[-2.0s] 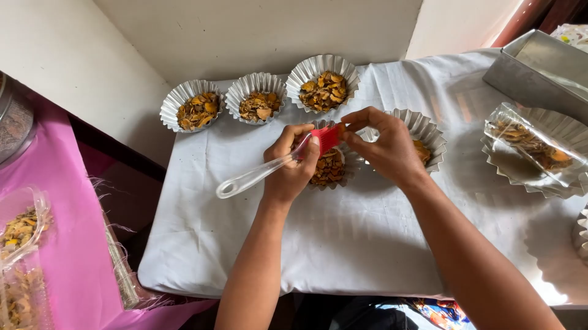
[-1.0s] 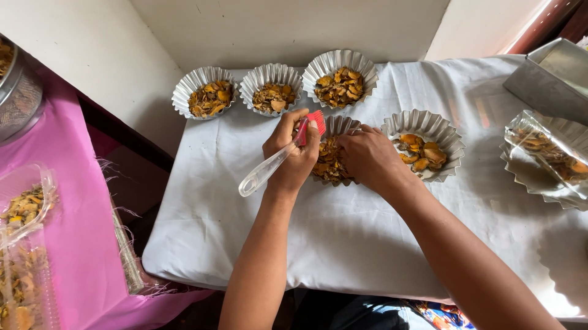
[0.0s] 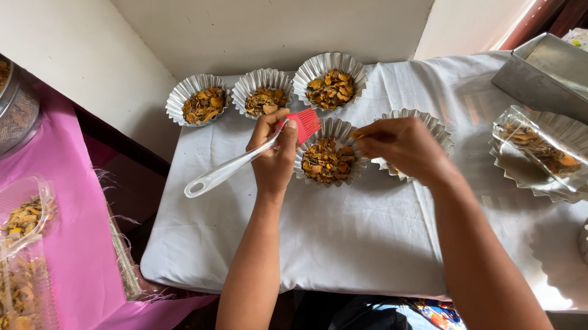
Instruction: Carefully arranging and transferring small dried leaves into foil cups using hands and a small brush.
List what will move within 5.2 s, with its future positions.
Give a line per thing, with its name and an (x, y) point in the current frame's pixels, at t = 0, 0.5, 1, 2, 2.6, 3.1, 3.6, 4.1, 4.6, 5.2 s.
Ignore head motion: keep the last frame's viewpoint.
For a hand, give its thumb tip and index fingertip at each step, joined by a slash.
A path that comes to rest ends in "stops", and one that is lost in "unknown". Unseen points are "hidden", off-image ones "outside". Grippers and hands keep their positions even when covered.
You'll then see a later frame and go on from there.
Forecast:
red silicone brush with clear handle: (257, 152) (258, 152) (262, 152) (261, 172) (278, 174) (279, 157) (289, 159) (283, 161) (269, 161) (292, 169)
fluted foil cup with dried leaves: (415, 144) (415, 144) (415, 144) (415, 144) (415, 144) (408, 142) (416, 128) (421, 129) stops
pinch of dried leaves: hidden hidden hidden (337, 136) (393, 139) hidden hidden hidden hidden hidden
pinch of dried leaves: hidden hidden hidden hidden hidden hidden hidden hidden (341, 129) (355, 116)
left hand: (292, 123)/(288, 113) (294, 123)/(291, 114) (297, 124)/(294, 113) (297, 136)/(294, 123) (304, 132)/(299, 119) (303, 126)/(298, 114) (311, 126)/(302, 111) (302, 120)/(291, 107) (298, 129)/(296, 116) (329, 137)/(328, 128)
right hand: (359, 146)/(359, 136) (357, 145)/(358, 133) (331, 171)/(336, 165) (342, 137)/(339, 136) (401, 137)/(394, 134) (399, 175)/(399, 176) (384, 155)/(381, 140) (328, 165)/(329, 161) (343, 139)/(345, 132) (354, 125)/(354, 122)

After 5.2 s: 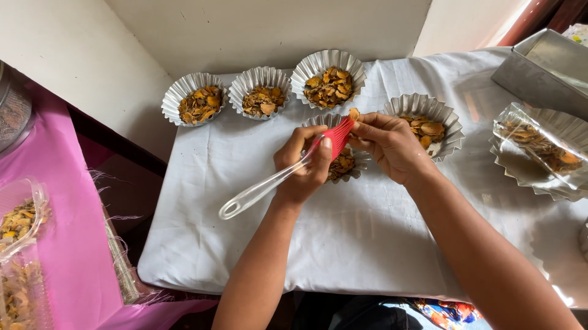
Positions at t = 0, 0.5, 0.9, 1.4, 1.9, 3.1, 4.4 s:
red silicone brush with clear handle: (289, 171) (276, 160) (270, 161) (270, 162) (271, 161) (262, 157) (260, 155)
pinch of dried leaves: (354, 116) (356, 118) (416, 125) hidden hidden hidden hidden
left hand: (327, 138)/(326, 129) (309, 132)/(309, 124) (301, 129)/(297, 121) (298, 125)/(296, 117) (299, 126)/(296, 118) (298, 130)/(301, 121) (292, 127)/(291, 119)
right hand: (353, 125)/(352, 122) (361, 121)/(360, 118) (427, 128)/(416, 119) (341, 155)/(332, 142) (335, 157)/(335, 152) (350, 125)/(347, 116) (318, 169)/(318, 150)

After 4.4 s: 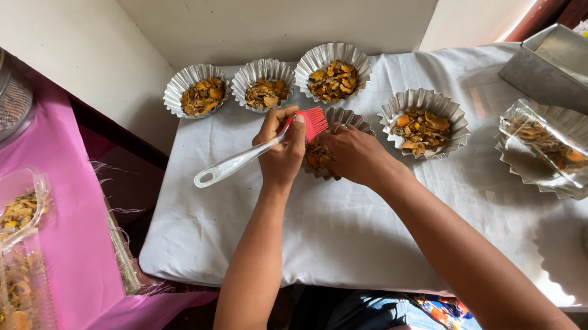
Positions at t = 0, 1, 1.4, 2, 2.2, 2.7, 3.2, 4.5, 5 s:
pinch of dried leaves: hidden (348, 120) (347, 116) (431, 117) hidden hidden hidden hidden hidden
pinch of dried leaves: hidden hidden hidden hidden hidden hidden (350, 128) (424, 118) hidden
left hand: (297, 118)/(296, 111) (306, 121)/(307, 116) (312, 122)/(312, 119) (304, 121)/(306, 116) (304, 119)/(305, 116) (302, 118)/(303, 114) (302, 119)/(304, 113) (300, 119)/(299, 113) (287, 115)/(287, 109)
right hand: (322, 163)/(322, 143) (350, 127)/(347, 121) (352, 125)/(350, 116) (415, 121)/(420, 110) (360, 138)/(362, 123) (350, 171)/(355, 164) (350, 131)/(351, 120) (399, 112)/(401, 107) (327, 170)/(325, 158)

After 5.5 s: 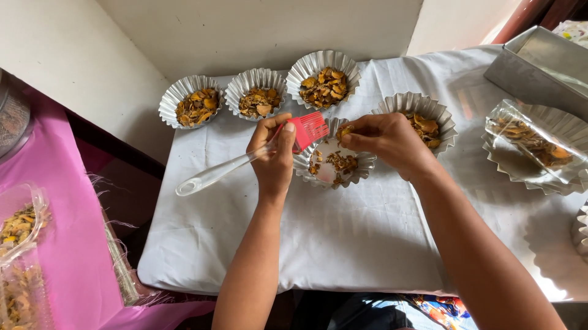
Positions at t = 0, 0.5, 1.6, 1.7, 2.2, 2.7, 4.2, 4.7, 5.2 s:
red silicone brush with clear handle: (254, 155) (267, 160) (299, 157) (300, 156) (267, 144) (263, 144) (267, 150) (269, 149) (263, 150)
left hand: (288, 125)/(288, 119) (306, 134)/(306, 124) (337, 163)/(335, 155) (333, 157)/(331, 149) (303, 123)/(298, 118) (298, 122)/(294, 118) (303, 129)/(305, 124) (309, 127)/(308, 122) (297, 122)/(294, 117)
right hand: (340, 141)/(343, 132) (351, 134)/(348, 126) (393, 123)/(393, 116) (392, 124)/(392, 118) (334, 155)/(332, 142) (317, 165)/(313, 158) (417, 115)/(416, 109) (419, 113)/(409, 107) (332, 182)/(330, 164)

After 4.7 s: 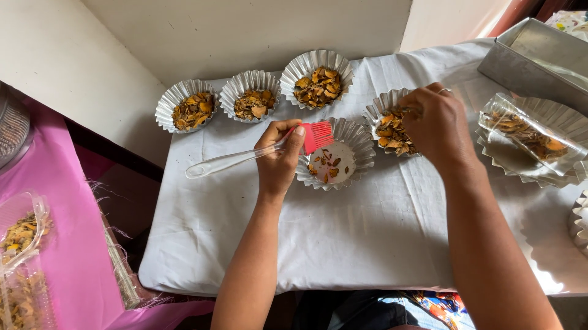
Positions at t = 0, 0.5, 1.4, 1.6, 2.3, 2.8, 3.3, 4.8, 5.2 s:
pinch of dried leaves: hidden hidden hidden hidden (320, 137) (329, 122) hidden hidden hidden
left hand: (302, 128)/(301, 124) (289, 124)/(286, 119) (295, 125)/(294, 123) (296, 125)/(295, 122) (278, 125)/(279, 118) (292, 129)/(291, 123) (284, 127)/(285, 121) stops
right hand: (412, 111)/(402, 104) (328, 182)/(325, 165) (314, 177)/(307, 172) (317, 177)/(314, 175) (322, 143)/(319, 138) (332, 123)/(331, 118) (416, 113)/(411, 127) (313, 127)/(313, 124) (323, 116)/(321, 111)

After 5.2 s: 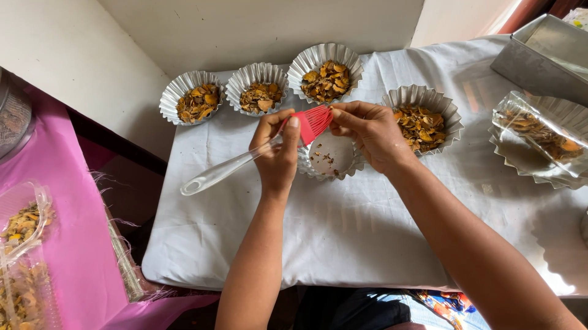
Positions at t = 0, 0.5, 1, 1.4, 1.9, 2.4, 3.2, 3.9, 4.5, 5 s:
pinch of dried leaves: hidden hidden hidden hidden hidden hidden (332, 117) (402, 102) hidden hidden
left hand: (295, 119)/(294, 114) (296, 122)/(293, 115) (294, 120)/(290, 114) (292, 119)/(289, 113) (291, 118)/(288, 112) (291, 118)/(288, 112) (294, 120)/(293, 116) (292, 120)/(292, 116) (273, 117)/(270, 110) (201, 105)/(204, 95)
right hand: (331, 111)/(329, 107) (428, 114)/(421, 111) (369, 137)/(364, 127) (335, 180)/(323, 161) (328, 149)/(325, 149) (317, 153)/(325, 152) (332, 116)/(330, 115) (401, 101)/(402, 97) (415, 112)/(416, 115) (418, 108)/(417, 112)

